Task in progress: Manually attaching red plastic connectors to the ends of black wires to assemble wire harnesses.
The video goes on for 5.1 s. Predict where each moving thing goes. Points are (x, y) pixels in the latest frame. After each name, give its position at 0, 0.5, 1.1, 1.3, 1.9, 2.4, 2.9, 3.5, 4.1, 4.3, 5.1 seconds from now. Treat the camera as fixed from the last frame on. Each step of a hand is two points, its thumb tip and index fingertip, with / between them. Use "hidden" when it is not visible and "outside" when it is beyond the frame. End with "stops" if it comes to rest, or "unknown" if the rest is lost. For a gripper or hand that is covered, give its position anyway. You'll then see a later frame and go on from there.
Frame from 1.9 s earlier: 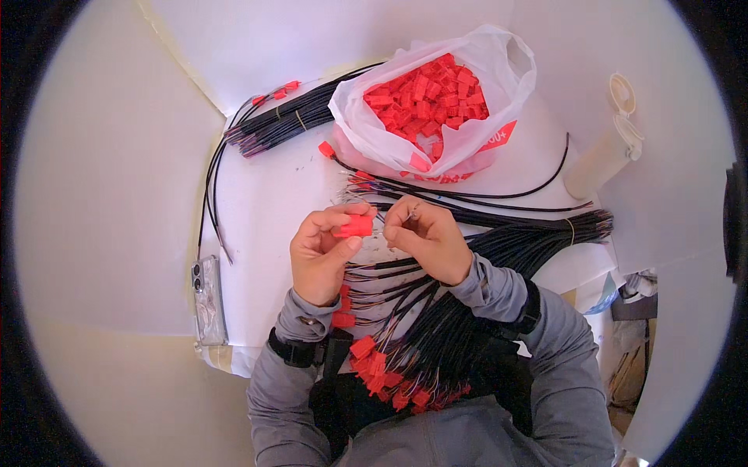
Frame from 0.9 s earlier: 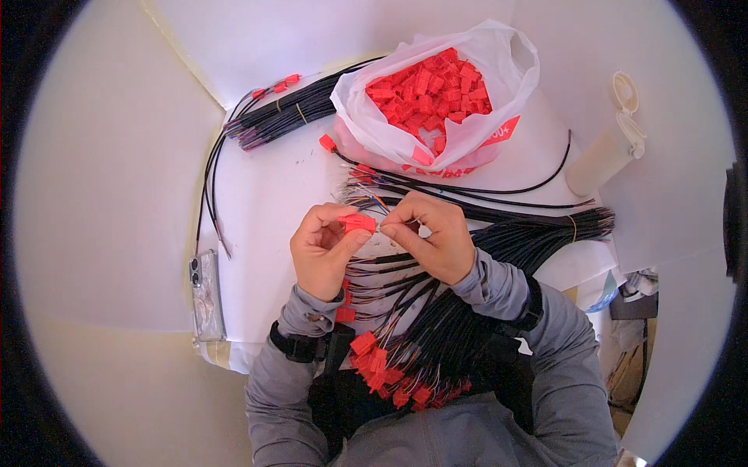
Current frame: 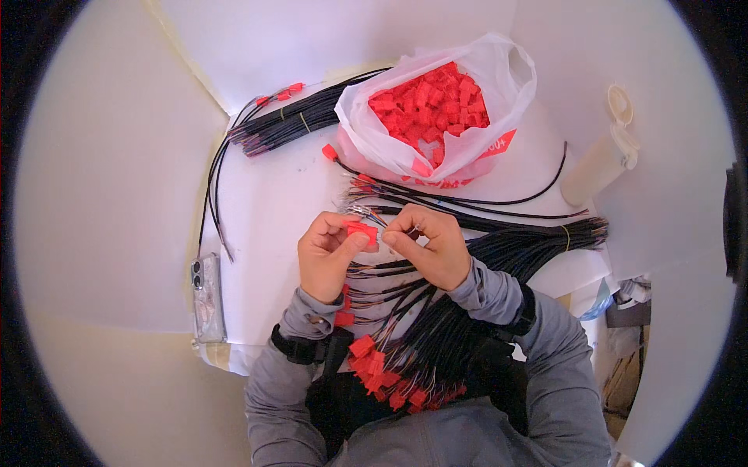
left hand: (361, 233)/(354, 221) (369, 238)/(358, 220) (375, 244)/(361, 224) (372, 243)/(359, 222) (365, 238)/(356, 215) (371, 242)/(366, 221) (363, 234)/(358, 213) (356, 232)/(348, 210) (354, 231)/(348, 213) (359, 236)/(349, 217) (362, 238)/(351, 220)

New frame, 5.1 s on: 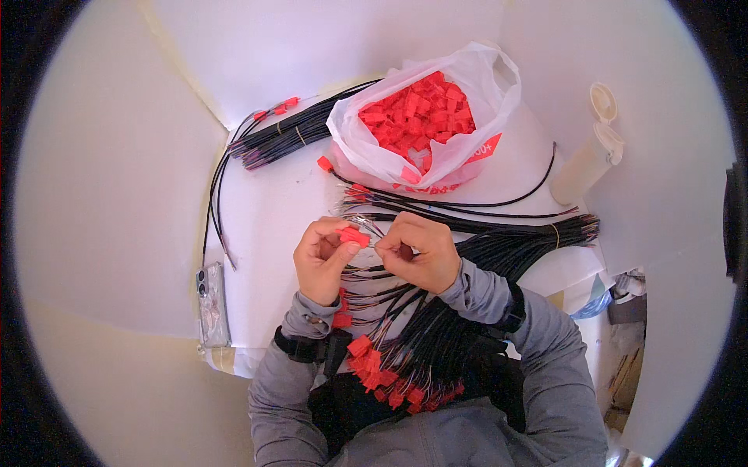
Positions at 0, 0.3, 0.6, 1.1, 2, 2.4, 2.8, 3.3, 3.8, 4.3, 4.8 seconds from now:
left hand: (356, 243)/(345, 227) (357, 245)/(348, 228) (358, 246)/(347, 227) (356, 246)/(344, 226) (352, 246)/(342, 226) (356, 248)/(345, 229) (358, 248)/(341, 227) (362, 251)/(351, 232) (352, 248)/(328, 229) (351, 243)/(343, 221) (353, 242)/(345, 220)
right hand: (386, 251)/(384, 247) (385, 251)/(385, 245) (385, 247)/(383, 242) (386, 247)/(389, 243) (386, 253)/(386, 248) (385, 254)/(386, 249) (386, 249)/(387, 244) (387, 249)/(387, 245) (384, 240)/(384, 231) (381, 245)/(382, 238) (372, 251)/(376, 244)

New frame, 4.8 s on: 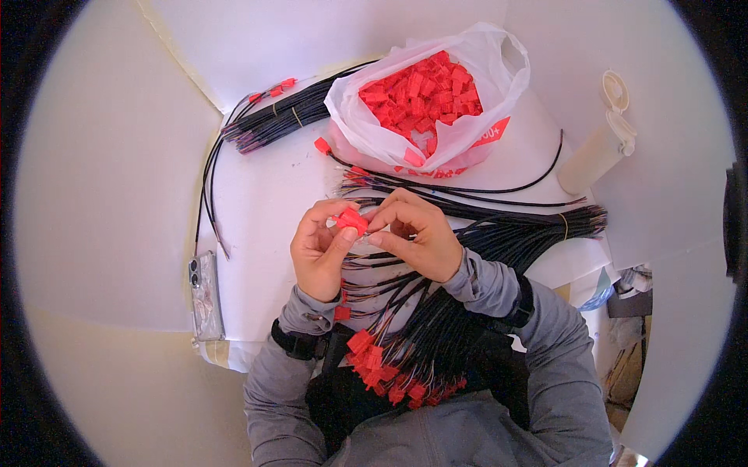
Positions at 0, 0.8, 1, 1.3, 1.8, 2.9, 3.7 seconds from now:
right hand: (373, 240)/(377, 232) (382, 241)/(392, 240) (383, 240)/(393, 238) (380, 242)/(389, 241) (380, 238)/(384, 237) (383, 232)/(386, 233) (389, 233)/(393, 226)

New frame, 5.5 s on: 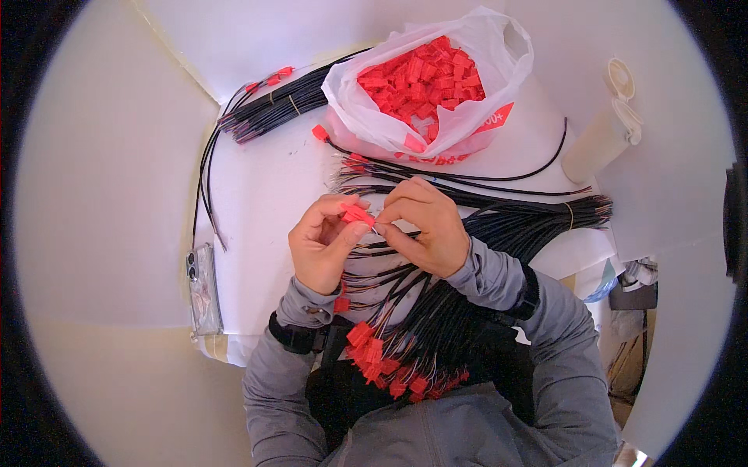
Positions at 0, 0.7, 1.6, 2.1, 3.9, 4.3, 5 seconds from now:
red plastic connector: (358, 215) (362, 233) (352, 218) (351, 219) hidden hidden (353, 219)
black cable with colored wire ends: (378, 230) (375, 244) (383, 214) (384, 215) (388, 223) stops
left hand: (362, 225)/(354, 200) (366, 241)/(363, 219) (351, 227)/(344, 204) (352, 227)/(346, 204) unknown
right hand: (386, 228)/(388, 221) (370, 234)/(368, 217) (389, 202)/(387, 198) (389, 204)/(386, 202) (392, 209)/(389, 211) stops

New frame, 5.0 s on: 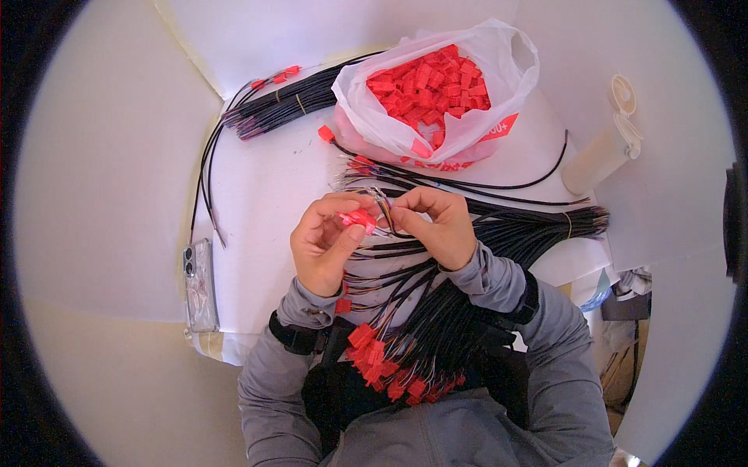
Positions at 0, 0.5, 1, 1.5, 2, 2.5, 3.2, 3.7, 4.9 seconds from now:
right hand: (396, 212)/(391, 214) (395, 211)/(391, 208) (396, 210)/(392, 208) (397, 211)/(391, 208) (395, 213)/(393, 210) (389, 219)/(393, 216) (390, 218)/(391, 211) (390, 217)/(391, 211) (391, 221)/(401, 227)

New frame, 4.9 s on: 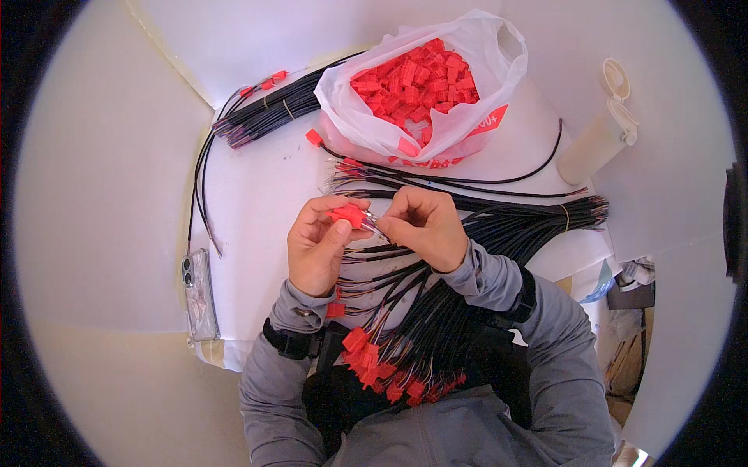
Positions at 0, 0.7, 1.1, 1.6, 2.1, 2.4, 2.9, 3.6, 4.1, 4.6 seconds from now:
left hand: (343, 221)/(344, 198) (338, 219)/(341, 195) (343, 222)/(343, 196) (347, 226)/(344, 202) (353, 231)/(351, 200) (353, 231)/(350, 198) (340, 221)/(333, 197) (330, 222)/(327, 190) (328, 224)/(324, 195) (338, 227)/(334, 194)
right hand: (380, 223)/(390, 228) (388, 210)/(391, 208) (379, 223)/(381, 222) (378, 223)/(385, 228) (375, 229)/(384, 235) (378, 224)/(386, 230) (376, 218)/(375, 213) (386, 212)/(378, 219) (387, 224)/(392, 221) (390, 228)/(394, 226)

